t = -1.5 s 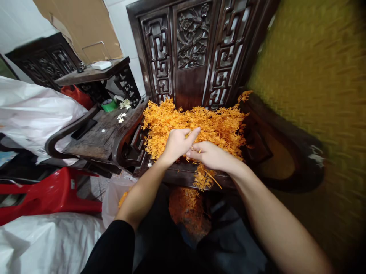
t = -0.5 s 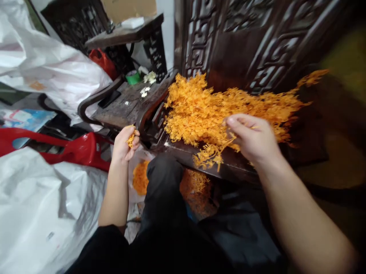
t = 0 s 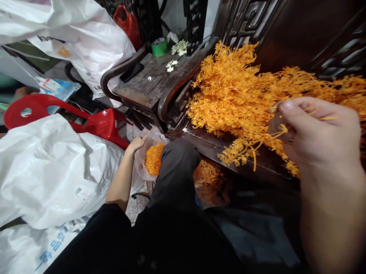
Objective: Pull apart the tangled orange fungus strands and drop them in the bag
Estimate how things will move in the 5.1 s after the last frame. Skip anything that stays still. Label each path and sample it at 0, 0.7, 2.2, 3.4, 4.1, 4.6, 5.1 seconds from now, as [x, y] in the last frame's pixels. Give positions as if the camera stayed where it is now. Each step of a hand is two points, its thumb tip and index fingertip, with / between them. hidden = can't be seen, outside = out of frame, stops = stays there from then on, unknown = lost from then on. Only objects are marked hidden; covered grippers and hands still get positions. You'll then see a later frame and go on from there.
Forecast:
orange branched sprig: [257, 143] outside [287, 119] [298, 116] [278, 127] [302, 105] [301, 135]
left hand: [147, 128]/[147, 127] [312, 119]/[321, 106] [291, 104]/[296, 101] [266, 115]/[254, 116] [283, 92]/[269, 100] [298, 122]/[296, 118] [279, 95]/[279, 76]
right hand: [276, 104]/[277, 111] outside [307, 99]/[302, 93] [343, 98]/[324, 90] [357, 95]/[346, 85] [327, 87]/[303, 78] [290, 99]/[277, 115]

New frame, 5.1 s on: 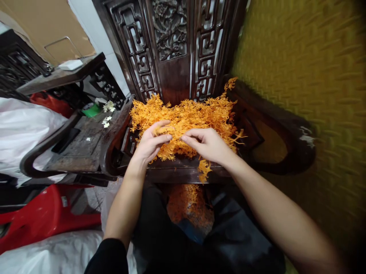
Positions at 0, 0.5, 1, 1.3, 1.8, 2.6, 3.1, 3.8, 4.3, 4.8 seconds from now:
orange branched sprig: [200, 156] [189, 168] [206, 176] [182, 176] [193, 180] [197, 184] [211, 182] [214, 159] [202, 161] [200, 156]
handful of orange tufts: hidden hidden [157, 136] [159, 131] hidden hidden hidden [169, 135] hidden hidden
left hand: [174, 138]/[171, 124] [174, 132]/[173, 117] [173, 127]/[174, 135] [173, 123]/[171, 133] [182, 127]/[177, 136] [168, 119]/[172, 135] [172, 116]/[185, 131] [166, 119]/[170, 130] [169, 115]/[177, 123] [207, 140]/[198, 151]
right hand: [181, 138]/[184, 146] [173, 141]/[179, 150] [177, 135]/[180, 147] [172, 143]/[181, 154] [179, 131]/[182, 135] [181, 131]/[177, 140] [194, 131]/[194, 143] [215, 111]/[215, 128] [198, 120]/[197, 130] [206, 112]/[208, 124]

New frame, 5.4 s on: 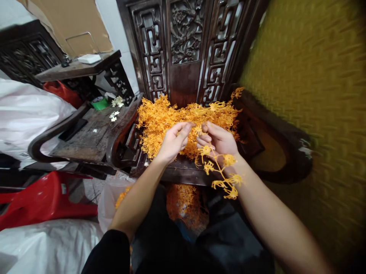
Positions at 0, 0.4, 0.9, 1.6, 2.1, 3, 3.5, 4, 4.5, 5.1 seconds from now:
orange branched sprig: [218, 166] [211, 163] [232, 141] [207, 158] [218, 158] [206, 157] [195, 141] [187, 161] [203, 135] [199, 131]
left hand: [193, 125]/[196, 128] [195, 131]/[194, 138] [198, 147]/[195, 151] [200, 128]/[197, 137] [187, 124]/[192, 128] [181, 125]/[184, 120] [191, 125]/[185, 132] [162, 112]/[160, 122] [191, 124]/[191, 129] [208, 143]/[196, 133]
right hand: [205, 123]/[206, 130] [196, 131]/[199, 126] [229, 108]/[234, 124] [204, 125]/[204, 133] [215, 119]/[219, 127] [203, 122]/[203, 125] [188, 140]/[196, 129] [188, 148]/[199, 135] [209, 123]/[221, 116] [208, 123]/[217, 120]

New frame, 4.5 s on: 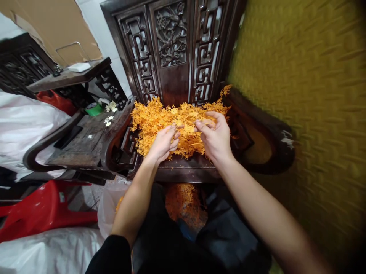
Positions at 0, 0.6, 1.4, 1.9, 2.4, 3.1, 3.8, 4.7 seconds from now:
orange branched sprig: [192, 133] [188, 130] [178, 142] [185, 148] [187, 141] [187, 140] [189, 147] [187, 149]
left hand: [179, 124]/[181, 129] [196, 141]/[186, 132] [179, 127]/[170, 141] [189, 134]/[183, 144] [190, 136]/[183, 147] [175, 129]/[179, 125] [189, 134]/[189, 136] [181, 132]/[181, 132]
right hand: [195, 122]/[207, 114] [195, 122]/[204, 118] [221, 121]/[203, 129] [183, 128]/[184, 135] [183, 124]/[188, 131] [195, 119]/[196, 126] [183, 130]/[188, 134] [183, 125]/[193, 133]

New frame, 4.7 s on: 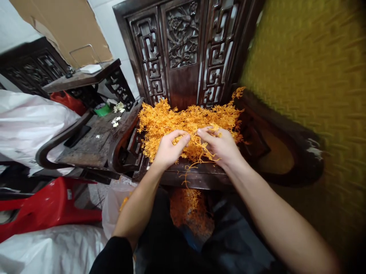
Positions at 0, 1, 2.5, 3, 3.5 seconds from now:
orange branched sprig: [197, 155] [204, 164] [191, 227] hidden hidden
handful of orange tufts: hidden [157, 133] [131, 148] hidden hidden
left hand: [191, 136]/[191, 137] [170, 123]/[168, 129] [142, 144]/[142, 142] unknown
right hand: [195, 130]/[204, 138] [188, 150]/[205, 154] [231, 155]/[193, 165] [205, 152]/[206, 147] [203, 154]/[203, 151]

